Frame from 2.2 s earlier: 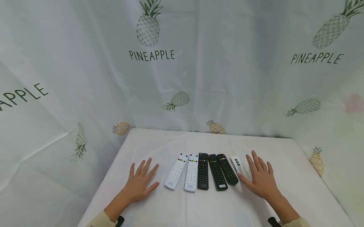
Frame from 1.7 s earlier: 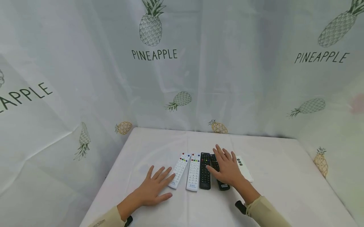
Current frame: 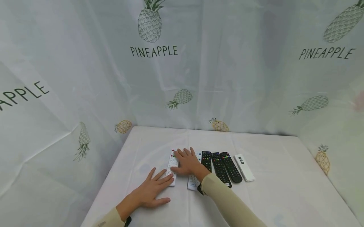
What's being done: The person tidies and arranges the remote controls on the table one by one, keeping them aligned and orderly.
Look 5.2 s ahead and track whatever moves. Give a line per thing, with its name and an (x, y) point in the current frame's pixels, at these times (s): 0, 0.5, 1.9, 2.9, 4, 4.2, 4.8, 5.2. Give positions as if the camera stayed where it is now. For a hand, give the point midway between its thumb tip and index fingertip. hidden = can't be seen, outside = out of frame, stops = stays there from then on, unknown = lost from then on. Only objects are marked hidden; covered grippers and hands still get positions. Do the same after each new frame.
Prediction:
white remote with colored buttons: (172, 168) (168, 166) (164, 163) hidden (163, 163) stops
left hand: (172, 192) (168, 190) (164, 184) unknown
right hand: (173, 162) (167, 161) (164, 157) unknown

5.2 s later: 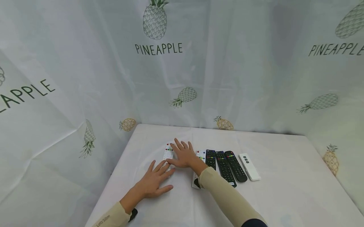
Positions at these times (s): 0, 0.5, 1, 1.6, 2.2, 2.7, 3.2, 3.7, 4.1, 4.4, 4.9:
white remote with colored buttons: (201, 157) (201, 157) (201, 157) (201, 157) (199, 170) (199, 170) (199, 170) (199, 170) (197, 171) (195, 169) (193, 168)
left hand: (174, 180) (174, 180) (176, 176) (192, 194) (201, 198) unknown
right hand: (169, 152) (181, 154) (195, 155) (203, 158) (201, 161) (201, 162) (201, 161) (200, 161) (196, 160) (196, 160) (193, 158)

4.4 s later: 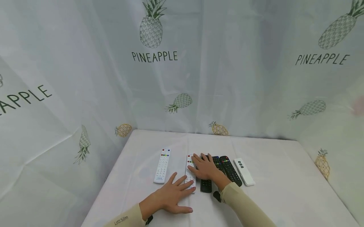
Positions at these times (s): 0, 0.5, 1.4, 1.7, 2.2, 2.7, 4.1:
white remote with colored buttons: (191, 173) (188, 172) (183, 170) (182, 169) (180, 169) (180, 168) (177, 168)
right hand: (191, 164) (188, 162) (183, 160) (183, 159) (181, 160) (180, 158) (178, 158)

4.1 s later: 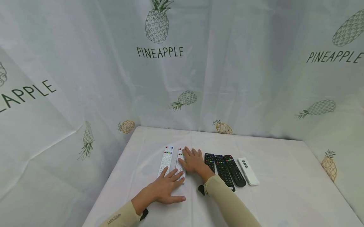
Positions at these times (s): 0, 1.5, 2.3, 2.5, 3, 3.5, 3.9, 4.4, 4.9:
black rectangular remote: (209, 164) (209, 164) (209, 164) (209, 164) (209, 164) (209, 164) (209, 164) (211, 172) (210, 172)
right hand: (181, 156) (181, 156) (181, 156) (183, 156) (198, 158) (208, 161) unknown

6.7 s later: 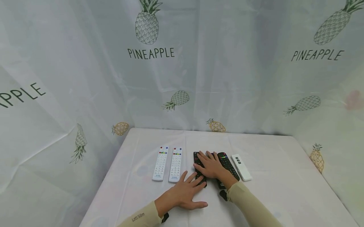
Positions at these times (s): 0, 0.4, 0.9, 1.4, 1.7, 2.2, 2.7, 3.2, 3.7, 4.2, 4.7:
black rectangular remote: (200, 170) (198, 169) (197, 168) (196, 168) (195, 167) (194, 167) (193, 165) stops

